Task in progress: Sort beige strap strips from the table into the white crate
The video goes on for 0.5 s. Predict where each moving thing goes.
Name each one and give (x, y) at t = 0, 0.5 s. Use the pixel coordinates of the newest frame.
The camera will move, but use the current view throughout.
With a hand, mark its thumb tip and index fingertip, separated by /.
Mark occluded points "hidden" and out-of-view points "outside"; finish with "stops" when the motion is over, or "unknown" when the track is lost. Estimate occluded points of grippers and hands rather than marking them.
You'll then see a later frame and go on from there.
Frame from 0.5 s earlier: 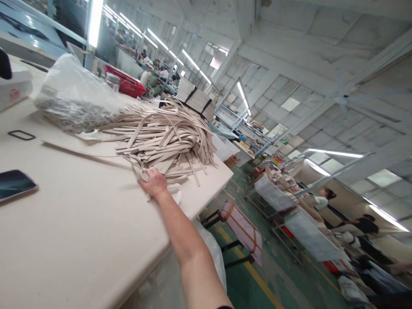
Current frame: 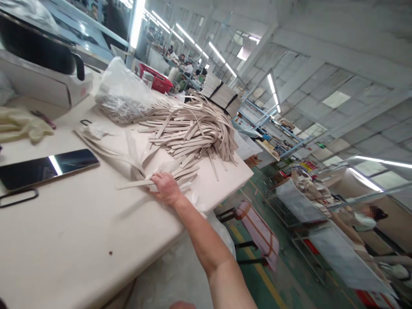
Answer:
bunch of beige straps: (148, 174) (160, 181)
right hand: (145, 191)/(148, 182) (177, 210)/(185, 196)

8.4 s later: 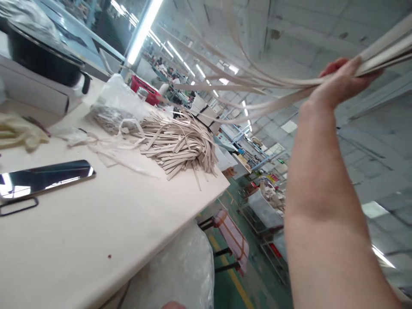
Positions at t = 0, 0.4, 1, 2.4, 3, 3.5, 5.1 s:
bunch of beige straps: hidden (381, 277) outside outside outside outside outside

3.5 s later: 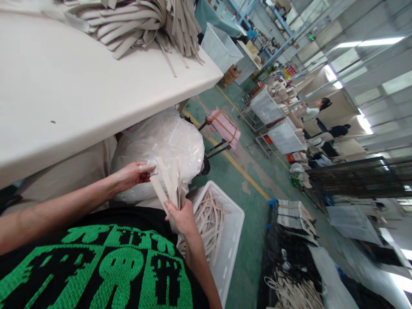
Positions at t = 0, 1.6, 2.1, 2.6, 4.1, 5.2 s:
bunch of beige straps: (173, 193) (183, 185) (182, 187) (195, 190) (180, 193) (183, 194)
left hand: (159, 168)/(153, 171) (173, 190)/(167, 196) (170, 188)/(169, 190) (191, 176)/(189, 178) (166, 178)/(166, 180) (177, 187)/(170, 192)
right hand: (162, 201)/(167, 204) (173, 196)/(169, 197) (171, 198)/(169, 197) (181, 198)/(180, 197) (169, 200)/(168, 205) (175, 200)/(173, 198)

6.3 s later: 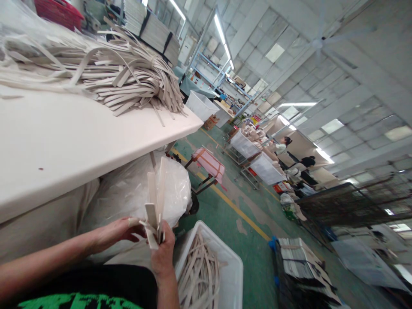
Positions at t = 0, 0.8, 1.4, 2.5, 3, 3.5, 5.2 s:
bunch of beige straps: (154, 223) (210, 293) (179, 226) (218, 260) (256, 284) (229, 262) (170, 231)
left hand: (146, 223)/(146, 232) (149, 169)/(153, 172) (166, 220)/(162, 227) (153, 272)/(143, 273) unknown
right hand: (148, 230)/(147, 228) (226, 273)/(213, 282) (164, 230)/(163, 231) (204, 261)/(203, 266) (247, 297)/(246, 295) (218, 269)/(209, 255) (161, 232)/(154, 241)

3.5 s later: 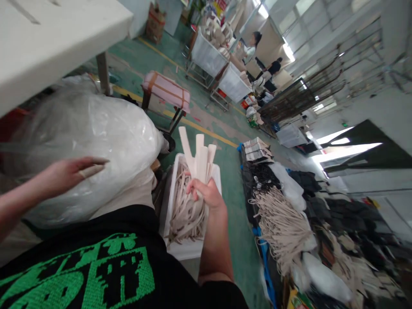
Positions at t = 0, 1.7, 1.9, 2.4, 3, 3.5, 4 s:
bunch of beige straps: (201, 172) (138, 172) (126, 180) (121, 146) (116, 138) (125, 177) (123, 178)
clear plastic film strip: hidden hidden hidden (92, 179) (61, 168) (36, 153) (37, 154)
left hand: (102, 166)/(102, 165) (67, 165)/(52, 174) (84, 184)/(85, 191) (90, 192)/(91, 200) (81, 180)/(78, 185) (57, 156)/(74, 159) (59, 157)/(77, 160)
right hand: (192, 180)/(184, 174) (126, 177)/(127, 185) (109, 177)/(107, 187) (97, 152)/(98, 156) (93, 138)/(94, 146) (108, 189)/(112, 200) (108, 188)/(111, 198)

